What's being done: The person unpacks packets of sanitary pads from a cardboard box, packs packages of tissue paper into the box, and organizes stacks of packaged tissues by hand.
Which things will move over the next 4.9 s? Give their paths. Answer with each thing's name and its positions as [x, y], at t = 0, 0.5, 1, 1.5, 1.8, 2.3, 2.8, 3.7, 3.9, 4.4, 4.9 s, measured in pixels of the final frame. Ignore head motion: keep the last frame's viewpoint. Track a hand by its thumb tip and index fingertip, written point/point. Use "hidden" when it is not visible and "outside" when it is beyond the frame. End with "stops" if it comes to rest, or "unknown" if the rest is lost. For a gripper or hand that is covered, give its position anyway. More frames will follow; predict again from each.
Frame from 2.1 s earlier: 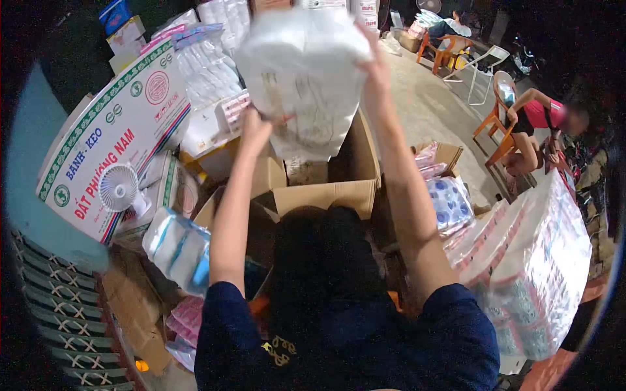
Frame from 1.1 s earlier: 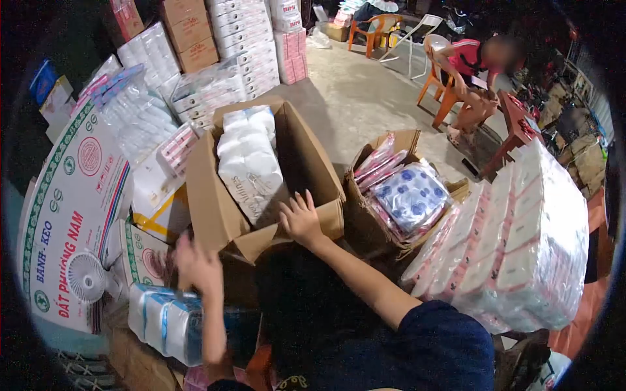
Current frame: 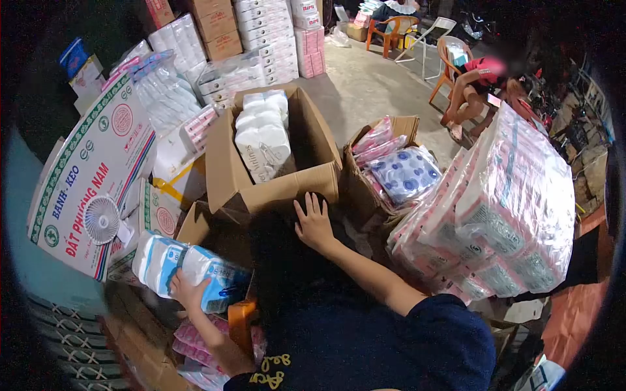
blue and white Airlines toilet paper pack: [215, 281] [222, 278] [190, 275] [251, 328] [274, 187] [358, 198] [309, 92] [267, 159] stops
blue and white Airlines toilet paper pack: [168, 267] [168, 267] [168, 267] [168, 267] [168, 267] [168, 267] [168, 267] [168, 267] [168, 267] [168, 267] [190, 270]
left hand: [209, 284]/[177, 269] [223, 297]/[192, 274] [181, 322]/[135, 277] unknown
right hand: [298, 223]/[298, 200] [301, 229]/[299, 204] [272, 286]/[268, 229] [301, 285]/[308, 236] [305, 264]/[317, 214] [333, 257]/[337, 232] [310, 170]/[306, 160] [286, 180]/[293, 171] [287, 180]/[295, 170] [286, 184]/[291, 165] [295, 213]/[297, 189]

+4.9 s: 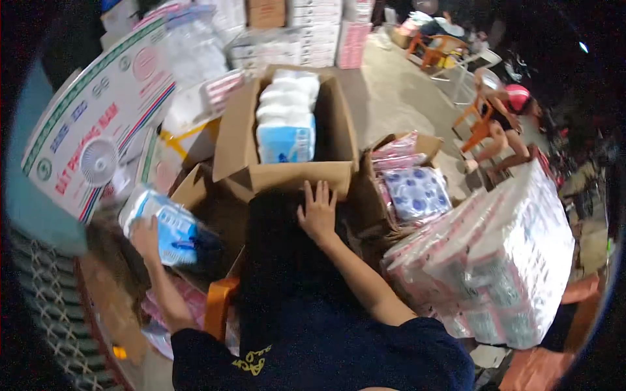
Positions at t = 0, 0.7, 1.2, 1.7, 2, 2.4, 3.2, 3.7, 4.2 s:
blue and white Airlines toilet paper pack: [178, 235] [195, 248] [189, 252] [319, 379] [276, 297] [405, 90] [361, 92] [328, 128] [328, 128]
left hand: [153, 218]/[143, 222] [194, 262]/[164, 232] [184, 256]/[155, 216] outside outside unknown
right hand: [302, 205]/[311, 181] [303, 234]/[307, 205] [306, 259]/[317, 224] [274, 280]/[310, 221] [291, 260]/[327, 212] [318, 159]/[359, 137] [328, 132]/[366, 143] [316, 168]/[326, 154] [307, 237]/[311, 209]

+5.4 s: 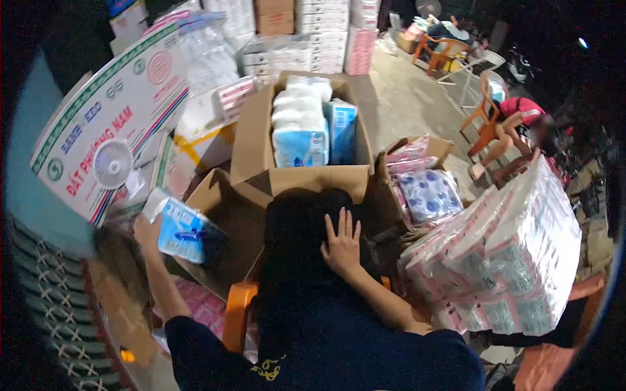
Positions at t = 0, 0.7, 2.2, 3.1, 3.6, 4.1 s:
blue and white Airlines toilet paper pack: [184, 230] [205, 238] [338, 99] [323, 126] [313, 128] [313, 128]
left hand: [163, 219]/[142, 210] [214, 250]/[189, 229] [320, 73]/[295, 37] [315, 119]/[310, 82] [326, 251]/[322, 234] [469, 282]/[470, 254]
right hand: [326, 242]/[332, 214] [328, 244]/[334, 217] [320, 189]/[336, 155] [330, 187]/[340, 164] [326, 234]/[336, 209] unknown

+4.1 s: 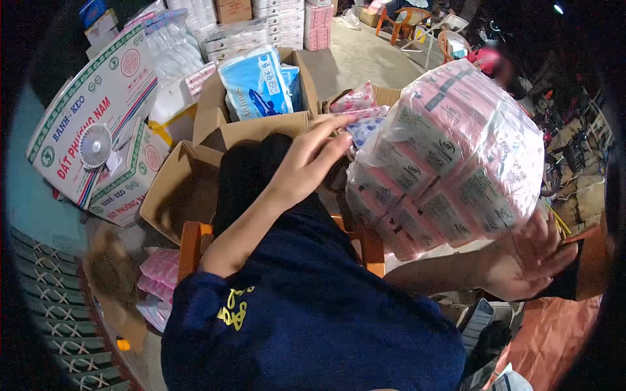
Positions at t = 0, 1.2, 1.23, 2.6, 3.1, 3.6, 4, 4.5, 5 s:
pink tissue multipack in clear plastic: [465, 147] [403, 151] [397, 149] [164, 217] [169, 186] [189, 185] stops
pink tissue multipack in clear plastic: [429, 157] [429, 157] [429, 157] [429, 157] [429, 157] [429, 157] [429, 157] [440, 159] [321, 165]
left hand: [346, 137]/[354, 120] [297, 110]/[325, 115] [293, 115]/[322, 120] [172, 218]/[173, 220] [168, 196]/[169, 196] [190, 208]/[186, 215] [231, 143]/[237, 142] [280, 165]/[287, 159] [238, 167]/[271, 167]
right hand: [542, 288]/[564, 242] [496, 220]/[508, 188] [488, 218]/[501, 184] [274, 218]/[269, 195] [272, 217]/[267, 197] [272, 203]/[272, 181] [527, 160]/[500, 138] [499, 176]/[491, 187] [324, 147]/[345, 172]

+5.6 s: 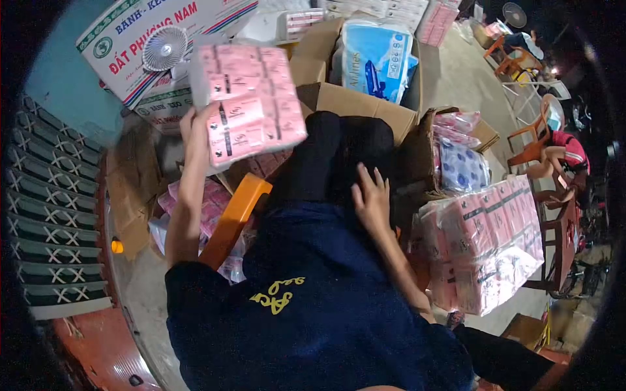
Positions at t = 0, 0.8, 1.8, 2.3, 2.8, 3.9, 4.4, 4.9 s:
pink tissue multipack in clear plastic: [248, 101] [274, 131] [274, 131] [274, 131] [274, 131] [274, 131] hidden hidden
pink tissue multipack in clear plastic: [489, 239] [489, 239] [488, 242] [443, 211] [369, 139] [256, 128] [281, 119] [281, 119]
left hand: [215, 105]/[214, 103] [271, 132]/[265, 133] [445, 204]/[445, 207] [384, 184]/[393, 185] [285, 135]/[301, 138] [229, 140]/[228, 146] [255, 151]/[254, 153] [255, 149]/[256, 152]
right hand: [355, 186]/[360, 168] [354, 192]/[352, 182] [525, 284]/[513, 283] [499, 228]/[489, 227] [422, 157]/[418, 171] [344, 206]/[351, 183] [343, 209]/[348, 183] [520, 241]/[520, 244]

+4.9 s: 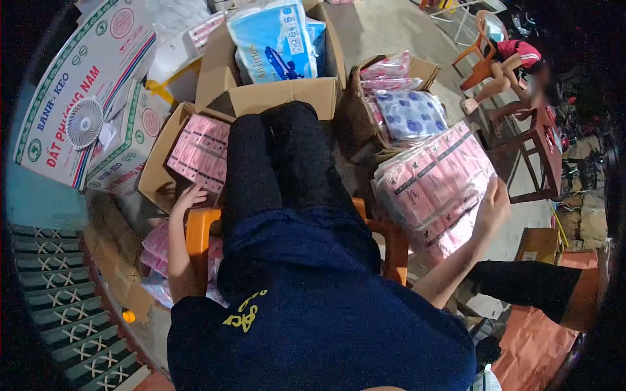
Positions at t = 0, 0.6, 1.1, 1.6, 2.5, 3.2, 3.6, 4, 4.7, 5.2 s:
pink tissue multipack in clear plastic: [437, 186] [443, 185] [350, 160] [270, 173] [170, 162] [177, 186] [182, 199] stops
pink tissue multipack in clear plastic: [455, 239] [455, 239] [455, 239] [455, 239] [455, 239] [455, 239] [455, 239] [455, 239] [455, 239] [432, 186]
left hand: [195, 180]/[199, 180] [227, 159]/[226, 149] [280, 153]/[296, 153] [219, 171]/[234, 168] [147, 179]/[156, 179] [182, 190]/[178, 196] [187, 218]/[186, 220] [189, 215]/[190, 215] [291, 170]/[295, 160] [332, 191]/[336, 184]
right hand: [494, 177]/[496, 177] [508, 185]/[494, 194] [438, 130]/[426, 144] [322, 155]/[320, 167] [319, 160]/[314, 168] [319, 157]/[317, 165] [254, 149]/[227, 160] outside [443, 158]/[449, 146] [474, 196]/[472, 206]

